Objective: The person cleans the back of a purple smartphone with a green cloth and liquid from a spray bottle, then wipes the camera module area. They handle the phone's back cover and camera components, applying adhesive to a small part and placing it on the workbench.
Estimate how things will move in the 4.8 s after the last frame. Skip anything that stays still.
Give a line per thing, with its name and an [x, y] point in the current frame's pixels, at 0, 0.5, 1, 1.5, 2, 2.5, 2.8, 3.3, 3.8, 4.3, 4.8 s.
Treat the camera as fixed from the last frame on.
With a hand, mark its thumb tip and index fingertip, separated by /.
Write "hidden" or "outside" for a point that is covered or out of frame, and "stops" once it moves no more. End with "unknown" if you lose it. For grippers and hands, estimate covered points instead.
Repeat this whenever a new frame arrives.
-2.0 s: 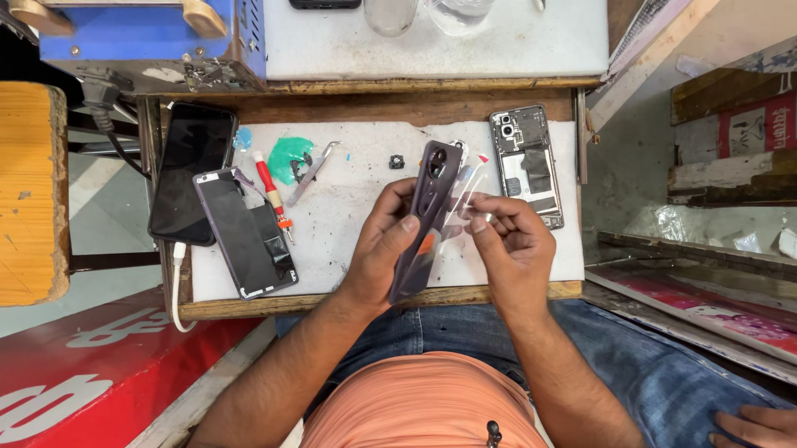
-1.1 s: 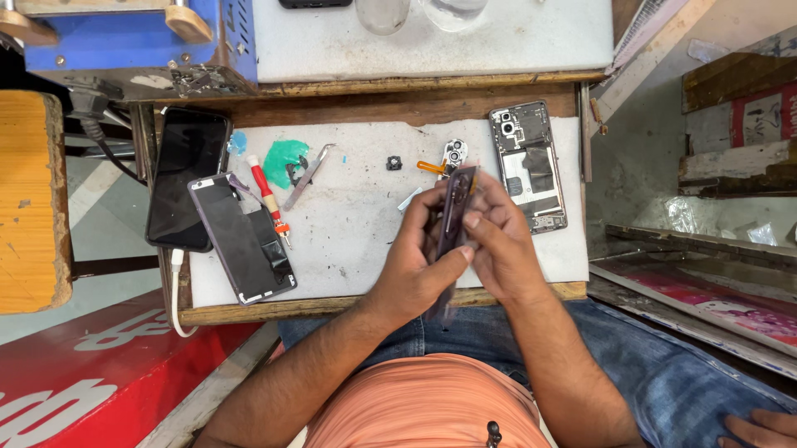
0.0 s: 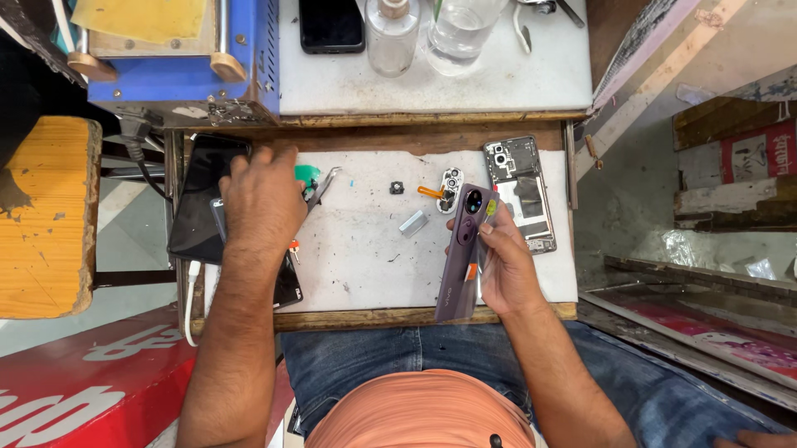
thin green plastic pry card: [305, 175] [318, 183] [284, 153] [425, 242] [424, 245] [420, 242] [416, 234] [416, 235] [414, 232] [420, 237] [427, 225]
left hand: [302, 189]/[291, 156] [308, 199]/[300, 157] [282, 148]/[270, 141] [424, 243]/[417, 230] [429, 247]/[428, 230] [434, 243]/[430, 237] [437, 234]/[431, 230] [434, 236]/[429, 230] [435, 234]/[429, 231] [438, 236]/[433, 236] [413, 46]/outside
right hand: [482, 228]/[472, 196] [484, 232]/[478, 198] [480, 233]/[473, 203] [466, 237]/[479, 205] [463, 240]/[479, 207] [462, 239]/[479, 208] [456, 242]/[469, 211] [461, 236]/[478, 205] [461, 234]/[473, 205] [463, 235]/[474, 206] [474, 228]/[480, 193]

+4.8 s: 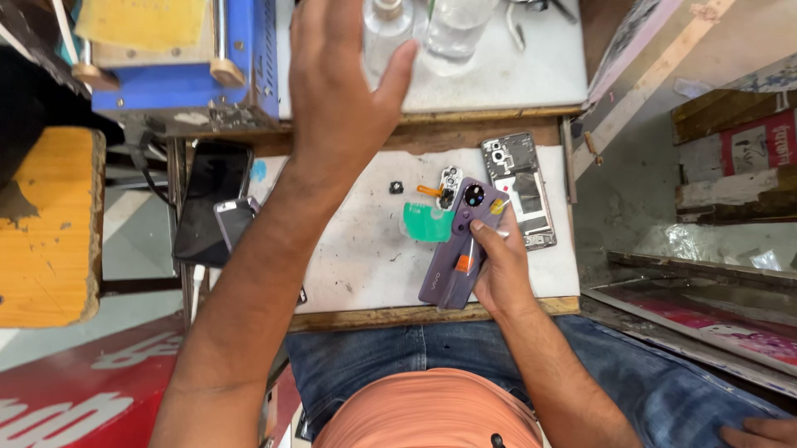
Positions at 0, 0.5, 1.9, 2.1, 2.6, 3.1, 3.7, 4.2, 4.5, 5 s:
purple phone back cover: [462, 244] [461, 243] [483, 251] [482, 252] [484, 256] [465, 262] [445, 258] stops
thin green plastic pry card: [427, 221] [429, 222] [449, 226] [449, 228] [457, 235] [435, 243] [409, 243] [407, 233] [409, 230] [412, 245]
large clear spray bottle: [460, 21] [460, 21] [404, 289] [405, 290] [398, 133] outside [443, 51] stops
left hand: [408, 46]/outside [527, 11]/outside [421, 299]/[436, 242] [422, 301]/[438, 244] [440, 149]/[398, 65] [497, 17]/outside [426, 239]/[417, 239] [425, 230]/[420, 228] [425, 226]/[419, 223] [430, 241]/[422, 240]
right hand: [475, 225]/[481, 190] [474, 223]/[475, 194] [497, 224]/[484, 191] [496, 226]/[483, 191] [500, 228]/[485, 194] [479, 234]/[468, 200] [455, 236]/[462, 207] [450, 236]/[460, 204] [448, 239]/[455, 211] [452, 235]/[462, 205]

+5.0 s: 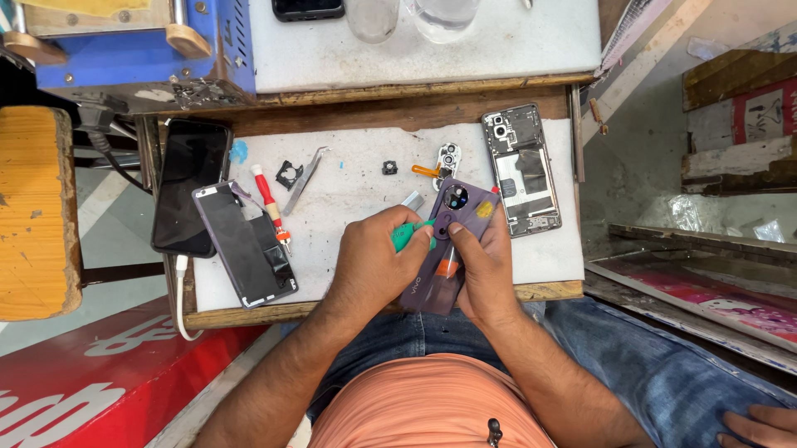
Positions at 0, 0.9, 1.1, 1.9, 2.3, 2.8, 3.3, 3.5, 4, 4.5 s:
thin green plastic pry card: [411, 235] [409, 222] [412, 231] [413, 229] [412, 229] [412, 236] [412, 234] [408, 229] [407, 214] [407, 204]
left hand: [430, 231]/[421, 230] [425, 215]/[422, 215] [428, 224]/[421, 230] [431, 222]/[420, 225] [432, 223]/[420, 229] [421, 224]/[414, 220] [424, 225]/[421, 221] [421, 220]/[418, 216] [422, 207]/[421, 205] [423, 201]/[418, 201]

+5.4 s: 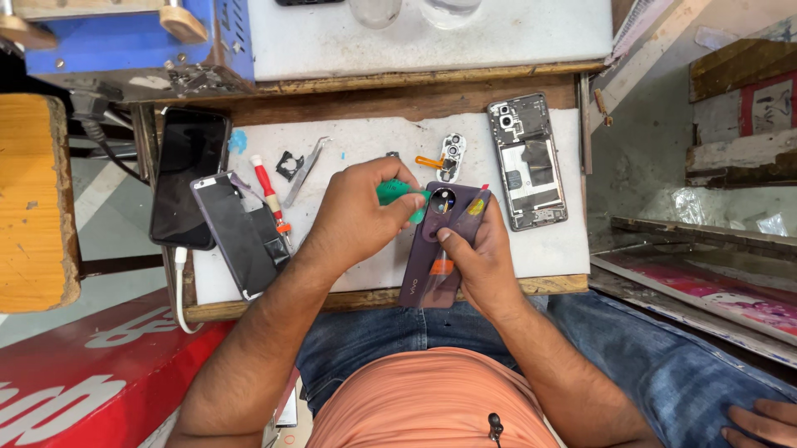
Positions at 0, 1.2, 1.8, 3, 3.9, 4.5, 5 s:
purple phone back cover: [441, 245] [439, 250] [468, 266] [553, 282] [548, 272] stops
thin green plastic pry card: [401, 197] [403, 182] [437, 193] [608, 194] [606, 179] [606, 180] [594, 180]
left hand: [423, 200]/[414, 195] [424, 187]/[417, 174] [412, 178]/[414, 161] [451, 230]/[472, 211] [517, 291]/[554, 253] [522, 298]/[564, 258] [459, 207]/[467, 187]
right hand: [442, 232]/[452, 196] [437, 237]/[447, 196] [473, 250]/[482, 201] [582, 251]/[515, 187] [563, 222]/[499, 182] [557, 225]/[499, 180] [555, 211]/[495, 177]

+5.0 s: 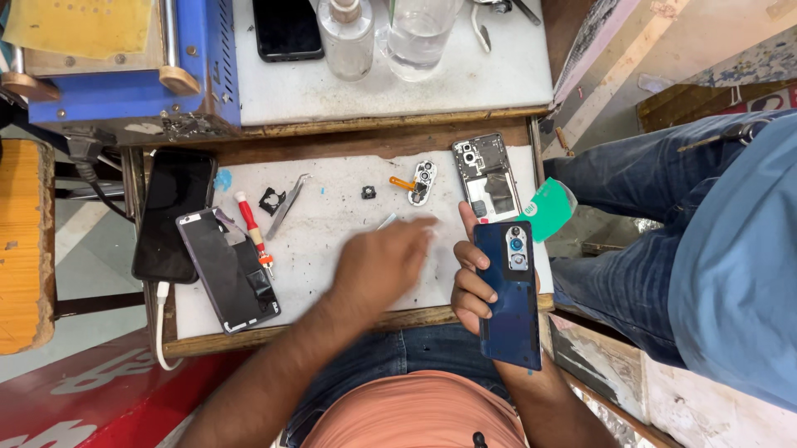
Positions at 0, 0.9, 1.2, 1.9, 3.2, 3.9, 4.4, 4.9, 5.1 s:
purple phone back cover: [508, 294] [507, 294] [452, 280] [443, 249] [438, 245] [433, 250] [448, 241] [466, 234] [477, 241]
thin green plastic pry card: [547, 209] [542, 210] [421, 210] [411, 219] [415, 210] [408, 213] [404, 214] [434, 233] [444, 236]
left hand: [430, 237]/[437, 218] [475, 269]/[480, 223] [420, 235]/[397, 170] [404, 225]/[408, 214] [408, 218]/[414, 207] [416, 218]/[422, 203] [426, 213]/[413, 206] [435, 242]/[433, 229] [445, 254]/[455, 236]
right hand: [516, 238]/[462, 209] [514, 254]/[468, 219] [464, 269]/[481, 192] [447, 248]/[457, 201] [446, 245]/[455, 192] [441, 242]/[466, 176] [460, 237]/[493, 171] [464, 250]/[489, 214] [471, 247]/[492, 218]

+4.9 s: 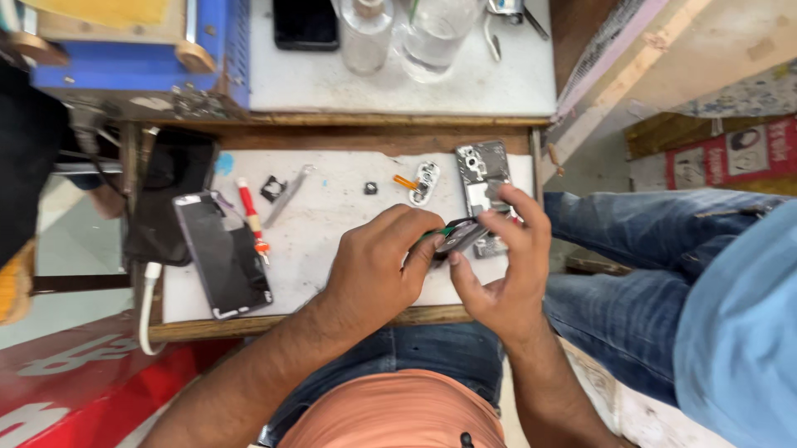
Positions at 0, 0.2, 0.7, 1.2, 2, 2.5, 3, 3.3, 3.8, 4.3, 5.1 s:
purple phone back cover: [466, 236] [476, 243] [483, 242] [484, 235] [487, 232] [486, 230] [488, 230] [487, 229] [492, 207] [485, 216] [494, 217]
thin green plastic pry card: [436, 233] [445, 236] [467, 246] [452, 247] [457, 253] hidden hidden hidden [475, 225] [458, 240] hidden
left hand: [435, 241]/[435, 228] [445, 254]/[456, 236] [449, 262]/[457, 245] [453, 257]/[448, 249] [453, 262]/[447, 254] [460, 257]/[452, 253] [461, 258]/[450, 254] [454, 262]/[447, 257] [467, 239]/[466, 225] [457, 247]/[450, 238] [468, 248]/[459, 248]
right hand: [461, 252]/[490, 218] [470, 249]/[494, 222] [496, 243]/[490, 237] [485, 234]/[502, 223] [498, 230]/[517, 215] [497, 226]/[515, 215] [500, 226]/[519, 216] [498, 224]/[516, 211] [526, 217]/[505, 195] [496, 213]/[510, 203] [500, 217]/[515, 207]

